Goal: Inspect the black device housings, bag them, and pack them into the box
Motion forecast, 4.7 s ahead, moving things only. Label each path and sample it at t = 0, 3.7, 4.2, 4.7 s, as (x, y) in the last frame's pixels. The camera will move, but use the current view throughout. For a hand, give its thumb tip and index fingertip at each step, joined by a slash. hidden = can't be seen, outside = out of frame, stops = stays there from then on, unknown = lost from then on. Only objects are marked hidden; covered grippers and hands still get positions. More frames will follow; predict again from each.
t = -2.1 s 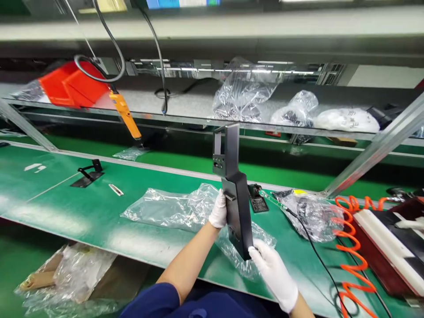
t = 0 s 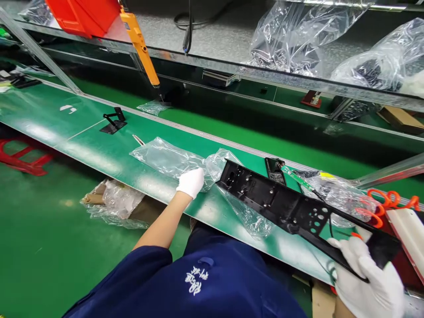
long black device housing: (295, 212) outside outside outside
large clear plastic bag: (199, 177) (226, 179) stops
left hand: (203, 174)/(201, 177) (290, 261)/(288, 260) (287, 262)/(284, 259) (316, 226)/(316, 198)
right hand: (353, 257)/(363, 254) outside unknown

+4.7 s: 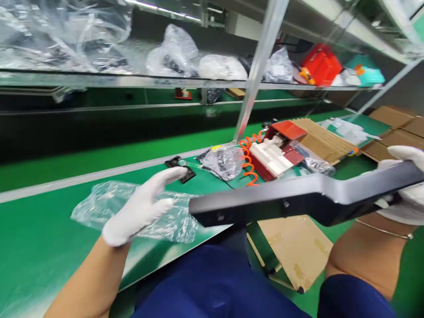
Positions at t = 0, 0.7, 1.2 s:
long black device housing: (311, 198) (8, 190) (7, 182)
left hand: (180, 202)/(183, 177) (51, 203)/(40, 196) (68, 203)/(50, 198)
right hand: (392, 171)/(373, 151) (138, 222)/(144, 187) (145, 202)/(142, 190)

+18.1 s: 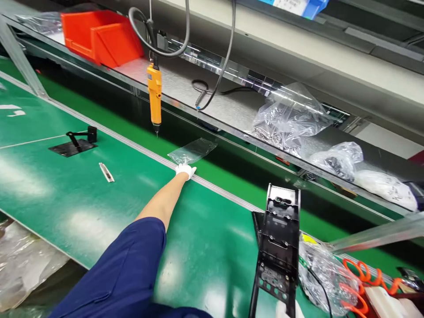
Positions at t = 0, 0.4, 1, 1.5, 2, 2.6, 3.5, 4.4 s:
long black device housing: hidden hidden (278, 287) outside outside outside outside (262, 275)
clear plastic bag: (192, 151) (190, 173) (186, 223) (245, 266) stops

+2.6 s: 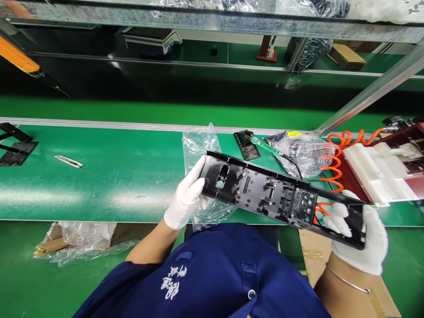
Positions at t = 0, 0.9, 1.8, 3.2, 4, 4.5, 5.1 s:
long black device housing: (282, 198) (264, 194) (232, 176) (207, 177) (206, 172) (201, 175) (207, 176)
small black plastic part: hidden hidden hidden (276, 175) (286, 189) (281, 187) (275, 182)
left hand: (204, 178)/(204, 158) (187, 166)/(191, 153) (179, 140)/(199, 145) (173, 150)/(193, 142) (171, 149)/(197, 140) (165, 152)/(194, 143) (172, 155)/(195, 142)
right hand: (365, 207)/(344, 194) (350, 206)/(329, 190) (282, 220)/(269, 218) (296, 151)/(298, 153) (285, 192)/(284, 184) (277, 189)/(280, 189) (275, 184)/(272, 179)

